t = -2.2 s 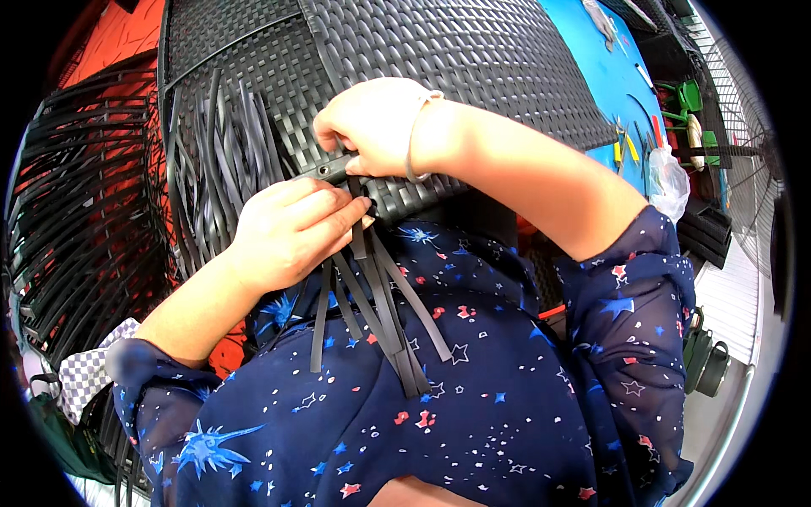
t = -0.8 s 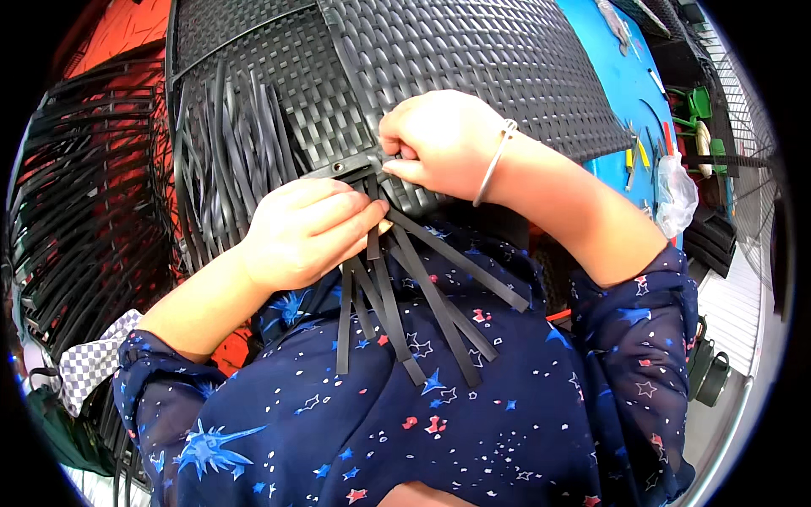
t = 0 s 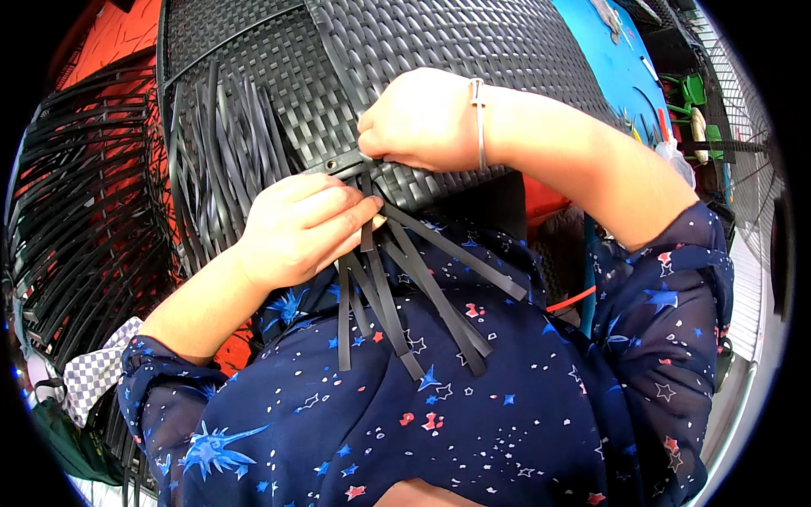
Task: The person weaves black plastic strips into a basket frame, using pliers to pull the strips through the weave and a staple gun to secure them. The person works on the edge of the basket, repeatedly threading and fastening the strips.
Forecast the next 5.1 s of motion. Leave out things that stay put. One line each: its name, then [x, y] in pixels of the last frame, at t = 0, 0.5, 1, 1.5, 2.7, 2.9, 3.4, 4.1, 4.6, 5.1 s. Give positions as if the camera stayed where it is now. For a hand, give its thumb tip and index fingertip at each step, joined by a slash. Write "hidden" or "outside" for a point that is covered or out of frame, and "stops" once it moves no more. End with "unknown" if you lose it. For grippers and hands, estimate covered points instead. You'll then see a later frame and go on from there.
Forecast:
bunch of black plastic strips: [390, 266] [390, 266] [337, 249] [300, 110] [292, 122] [294, 120] [295, 119] [293, 165] [305, 168] [290, 125]
left hand: [364, 222]/[377, 201] [363, 222]/[378, 202] [342, 176]/[345, 166] [360, 97]/[352, 86] [330, 98]/[346, 99] [331, 93]/[344, 93] [342, 96]/[330, 114] [352, 79]/[358, 99] [343, 76]/[362, 98] [307, 88]/[339, 90]
right hand: [390, 156]/[390, 147] [391, 151]/[383, 149] [405, 174]/[406, 166] [394, 155]/[391, 143] [399, 160]/[395, 154] [393, 153]/[398, 145] [371, 151]/[377, 120] [349, 268]/[318, 250] [378, 270]/[350, 257] [658, 238]/[654, 244]

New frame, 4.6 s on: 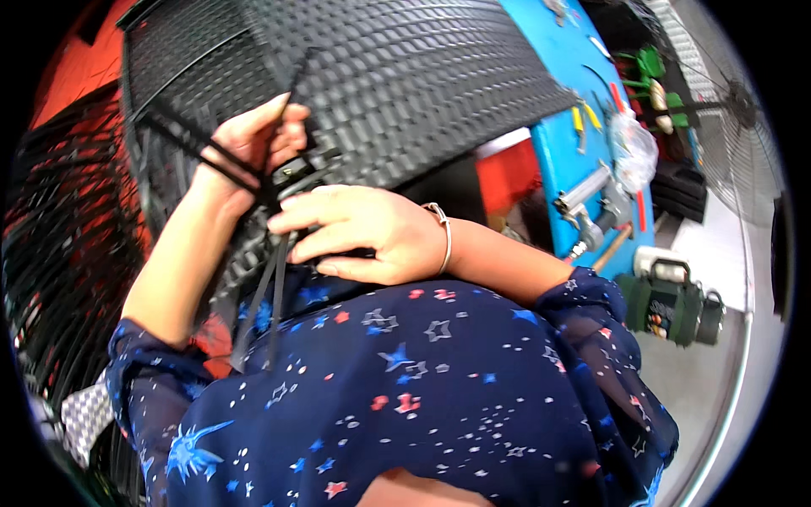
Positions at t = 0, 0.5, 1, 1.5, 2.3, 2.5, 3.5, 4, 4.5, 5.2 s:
yellow-handled pliers: [584, 114] [584, 114] [584, 114] [584, 114] [584, 114] [584, 114] [584, 114] [595, 113] [405, 181] [353, 181]
bunch of black plastic strips: [253, 188] [237, 150] [225, 146] [232, 159] [226, 167] [225, 167] [222, 175] [240, 156] [250, 154] [263, 136]
left hand: [279, 98]/[300, 115] [248, 114]/[277, 111] [243, 116]/[270, 113] [248, 121]/[273, 135] [257, 119]/[263, 157] [253, 123]/[272, 160] [246, 126]/[270, 161] [265, 123]/[292, 153] [274, 120]/[310, 133] [296, 110]/[322, 120]
right hand: [330, 270]/[301, 261] [619, 202]/[616, 209] [609, 145]/[609, 150] [571, 115]/[581, 121] [568, 107]/[578, 101] [569, 112]/[591, 101] [569, 90]/[598, 92] [581, 107]/[593, 120] [433, 218]/[443, 177] [400, 201]/[442, 175]

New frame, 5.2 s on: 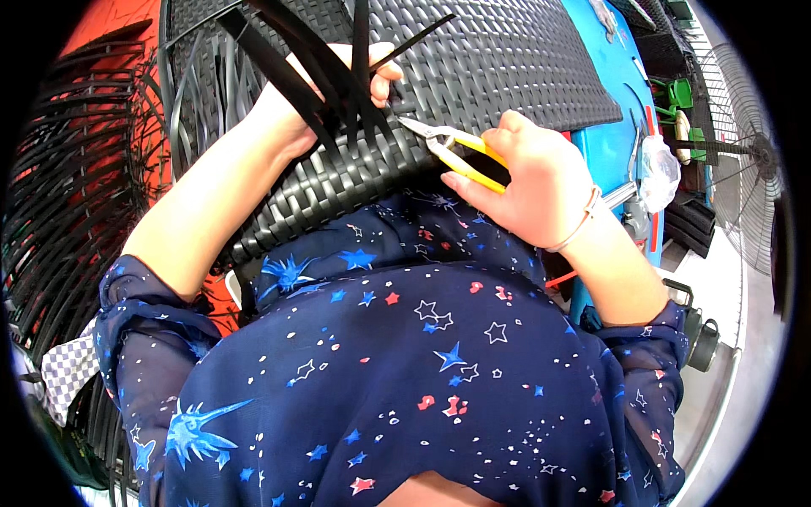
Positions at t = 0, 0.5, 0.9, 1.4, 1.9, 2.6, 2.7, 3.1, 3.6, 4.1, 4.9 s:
yellow-handled pliers: [452, 146] [446, 138] [453, 135] [458, 132] [456, 128] [461, 125] [463, 125] [460, 123] [475, 137] [469, 135] [478, 133]
bunch of black plastic strips: [319, 79] [332, 72] [338, 67] [338, 66] [340, 63] [341, 66] [341, 67] [339, 63] [347, 64] [316, 80] [308, 90]
left hand: [368, 58]/[389, 77] [378, 51]/[398, 65] [385, 48]/[405, 61] [384, 41]/[404, 59] [383, 41]/[404, 57] [385, 38]/[395, 62] [388, 40]/[399, 63] [387, 39]/[405, 56] [394, 32]/[405, 58] [401, 60]/[394, 81] [405, 101]/[396, 93]
right hand: [457, 182]/[501, 164] [459, 170]/[501, 148] [468, 164]/[502, 137] [466, 160]/[506, 142] [459, 159]/[497, 135] [455, 157]/[496, 144] [456, 156]/[498, 147] [450, 154]/[492, 140] [469, 166]/[498, 149] [463, 167]/[490, 147] [470, 160]/[497, 133]

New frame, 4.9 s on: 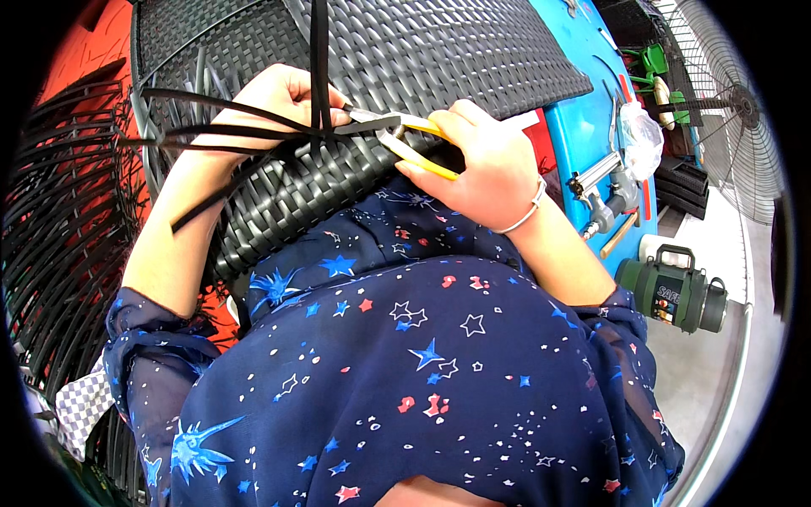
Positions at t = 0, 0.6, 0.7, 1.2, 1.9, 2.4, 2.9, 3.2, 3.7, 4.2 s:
yellow-handled pliers: [404, 136] [357, 148] [357, 144] [369, 136] [591, 82] [556, 94] stops
bunch of black plastic strips: [253, 127] [229, 126] [230, 123] [243, 117] [236, 103] [228, 118] [238, 110] [236, 108] [258, 100] [353, 234]
left hand: [344, 118]/[338, 113] [310, 114]/[307, 114] [311, 109]/[309, 111] [318, 104]/[316, 106] [264, 58]/[270, 105] [268, 74]/[254, 104] [232, 40]/[238, 94] [229, 35]/[235, 100] [231, 85]/[256, 81] [322, 195]/[330, 189]
right hand: [411, 164]/[434, 131] [357, 178]/[402, 158] [354, 171]/[400, 151] [365, 165]/[403, 145] [574, 78]/[591, 83] [563, 40]/[570, 28] [312, 140]/[311, 134] [313, 136]/[309, 132] [302, 117]/[311, 120] [297, 122]/[303, 124]

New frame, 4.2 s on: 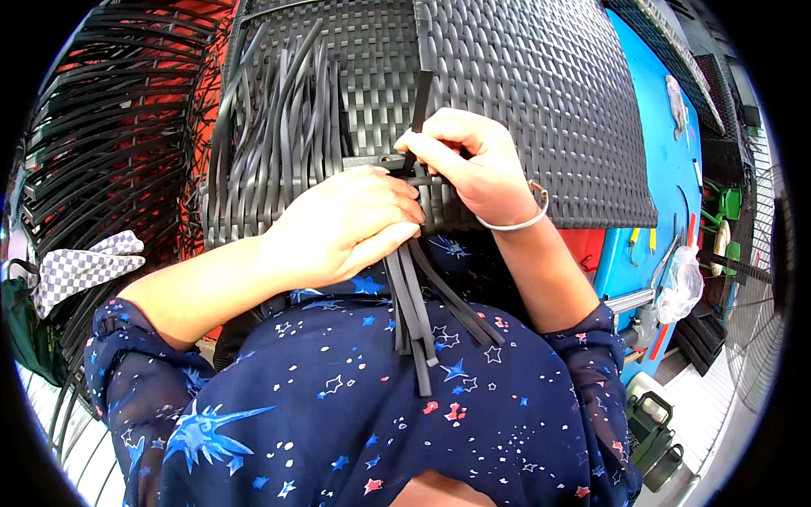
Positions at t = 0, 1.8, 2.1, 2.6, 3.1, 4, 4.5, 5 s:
bunch of black plastic strips: [412, 279] [320, 240] [332, 246] [314, 216] [326, 231] [333, 225] [341, 227] [356, 235]
left hand: [403, 231]/[410, 226] [367, 163]/[367, 151] [374, 167]/[371, 156] [376, 161]/[374, 137] [388, 169]/[393, 144] [393, 166]/[402, 145] [399, 167]/[415, 148] [407, 173]/[418, 156]
right hand: [410, 147]/[414, 150] [385, 127]/[384, 122] [400, 134]/[398, 123] [407, 142]/[408, 132] [396, 129]/[400, 124] [410, 132]/[415, 129] [420, 127]/[417, 118] [428, 120]/[425, 122]

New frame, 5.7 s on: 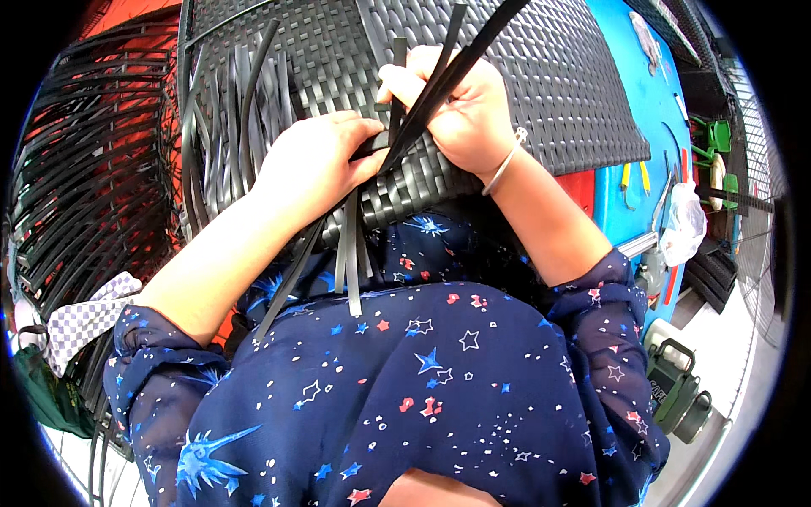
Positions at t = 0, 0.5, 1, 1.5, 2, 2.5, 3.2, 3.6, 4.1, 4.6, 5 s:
pneumatic staple gun: [644, 260] [644, 260] [644, 260] [644, 260] [644, 260] [644, 260] [644, 260] [644, 260] [644, 260] [619, 288] [376, 196]
bunch of black plastic strips: [342, 234] [340, 236] [388, 264] [300, 117] [311, 116] [341, 240] [352, 236] [340, 144] [344, 141] [365, 127] [375, 128]
left hand: [373, 158]/[368, 136] [376, 163]/[354, 138] [396, 210]/[409, 193] [347, 124]/[353, 128] [367, 112]/[348, 126] [374, 110]/[335, 125] [379, 104]/[341, 118] [367, 104]/[348, 118] [346, 111]/[342, 113] [370, 109]/[357, 111] [372, 115]/[368, 111]
right hand: [383, 81]/[385, 89] [357, 77]/[368, 77] [361, 72]/[360, 72] [342, 81]/[359, 77] [340, 82]/[354, 70] [360, 325]/[318, 291] [387, 326]/[337, 297] [636, 203]/[619, 197] [647, 279]/[633, 283] [666, 269]/[660, 266] [670, 210]/[664, 174]

